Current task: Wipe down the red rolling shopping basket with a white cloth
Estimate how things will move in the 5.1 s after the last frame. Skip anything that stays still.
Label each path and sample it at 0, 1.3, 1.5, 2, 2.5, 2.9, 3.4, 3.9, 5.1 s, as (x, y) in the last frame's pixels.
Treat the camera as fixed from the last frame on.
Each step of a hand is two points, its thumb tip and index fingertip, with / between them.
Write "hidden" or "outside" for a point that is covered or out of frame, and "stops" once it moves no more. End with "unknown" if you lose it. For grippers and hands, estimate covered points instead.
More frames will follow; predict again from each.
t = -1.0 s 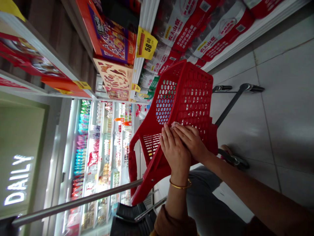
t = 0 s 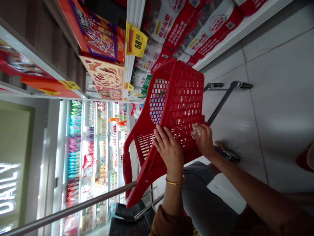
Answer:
crumpled white cloth: (195, 130) (205, 128) (208, 130) (195, 129) (210, 131) (194, 119) (188, 122) (200, 123) (196, 120)
left hand: (173, 138)/(165, 126) (181, 140)/(183, 126) (183, 140)/(186, 126) (186, 139)/(186, 127) (183, 141)/(185, 127) (183, 137)/(184, 124) (180, 137)/(181, 123) (179, 138)/(180, 124) (177, 139)/(178, 124)
right hand: (197, 133)/(194, 126) (207, 133)/(204, 125) (209, 132)/(207, 124) (197, 134)/(194, 126) (212, 132)/(210, 126) (193, 124)/(193, 114) (192, 127)/(186, 116) (199, 126)/(200, 115) (191, 125)/(189, 117)

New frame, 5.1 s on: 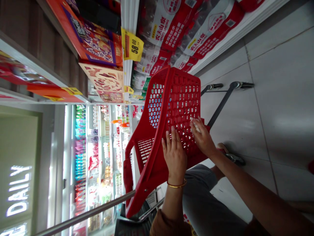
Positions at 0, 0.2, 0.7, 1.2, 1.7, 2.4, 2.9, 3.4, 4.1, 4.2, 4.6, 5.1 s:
crumpled white cloth: (196, 126) (202, 126) (178, 127) (190, 124) (172, 126) (180, 125) (165, 125) (172, 122) (184, 126) (180, 126) (171, 116) (183, 121)
left hand: (176, 146)/(177, 130) (175, 146)/(177, 130) (174, 144)/(169, 130) (173, 145)/(169, 129) (167, 144)/(162, 130) (167, 143)/(161, 129) (169, 141)/(161, 129) (167, 145)/(160, 130) (163, 148)/(160, 134) (163, 144)/(159, 130) (169, 131)/(164, 117) (173, 127)/(162, 118)
right hand: (191, 131)/(188, 122) (197, 130)/(194, 122) (174, 136)/(169, 127) (188, 131)/(183, 122) (172, 136)/(167, 126) (178, 132)/(173, 123) (167, 135)/(161, 125) (172, 131)/(165, 121) (185, 133)/(181, 122) (181, 133)/(178, 122) (170, 126)/(163, 114) (179, 128)/(177, 118)

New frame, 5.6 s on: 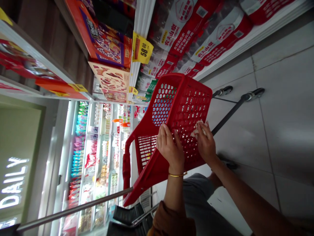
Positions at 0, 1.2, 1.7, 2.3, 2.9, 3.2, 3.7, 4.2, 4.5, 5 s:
crumpled white cloth: (199, 130) (202, 128) (195, 125) (206, 128) (204, 124) (210, 121) (203, 122) (199, 120) (199, 117) (198, 117)
left hand: (175, 132)/(165, 123) (180, 133)/(174, 121) (187, 135)/(186, 122) (184, 134)/(183, 122) (184, 134)/(181, 122) (186, 139)/(183, 126) (188, 143)/(186, 130) (190, 131)/(189, 117) (190, 128)/(189, 117) (191, 134)/(191, 124)
right hand: (198, 134)/(198, 125) (201, 133)/(201, 123) (190, 132)/(189, 121) (204, 132)/(202, 122) (205, 128)/(208, 115) (206, 126)/(215, 114) (196, 129)/(206, 113) (197, 125)/(200, 111) (197, 123)/(202, 109) (196, 123)/(197, 110)

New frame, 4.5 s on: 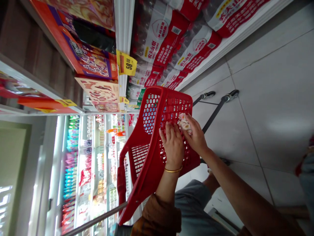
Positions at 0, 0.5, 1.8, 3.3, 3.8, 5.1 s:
crumpled white cloth: (184, 123) (183, 124) (178, 122) (181, 120) (158, 121) (181, 121)
left hand: (178, 134)/(176, 124) (179, 140)/(179, 130) (174, 137)/(170, 125) (169, 136)/(164, 122) (164, 132)/(158, 119) (169, 143)/(158, 131)
right hand: (184, 129)/(185, 116) (182, 129)/(181, 117) (180, 127)/(173, 115) (184, 125)/(179, 114) (160, 125)/(152, 113) (179, 119)/(180, 113)

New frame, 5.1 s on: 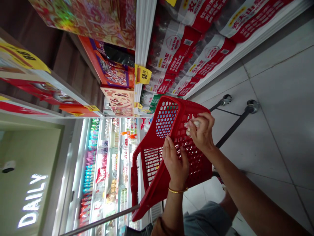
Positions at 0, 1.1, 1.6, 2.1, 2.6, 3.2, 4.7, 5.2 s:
red rolling shopping basket: (169, 146) (168, 146) (169, 144) (169, 144) (169, 145) (169, 144) (168, 140) (167, 138)
crumpled white cloth: (193, 127) (192, 124) (182, 116) (188, 119) (198, 122) (196, 121) (202, 130) (191, 119)
left hand: (181, 148)/(170, 136) (176, 143)/(169, 131) (178, 129)/(175, 114) (182, 128)/(175, 116) (184, 127)/(173, 119) (187, 126)/(182, 116) (188, 127)/(181, 119) (189, 128)/(182, 120)
right hand: (191, 125)/(192, 119) (192, 131)/(190, 122) (179, 123)/(177, 111) (185, 127)/(183, 117) (195, 130)/(194, 120) (192, 129)/(193, 119) (203, 132)/(201, 123) (192, 126)/(189, 116)

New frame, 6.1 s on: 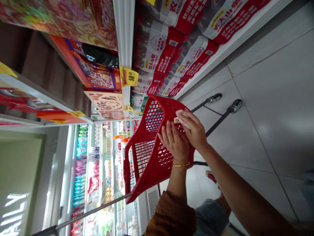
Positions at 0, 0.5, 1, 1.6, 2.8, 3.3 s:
crumpled white cloth: (181, 118) (178, 116) (187, 116) (174, 118) (177, 121) (179, 130)
left hand: (178, 131)/(171, 122) (173, 122)/(163, 113) (172, 124)/(164, 114) (173, 131)/(168, 119) (171, 138)/(167, 126) (173, 145)/(167, 136)
right hand: (183, 123)/(178, 113) (178, 120)/(173, 111) (188, 118)/(183, 111) (177, 122)/(170, 113) (180, 122)/(172, 116) (184, 132)/(175, 126)

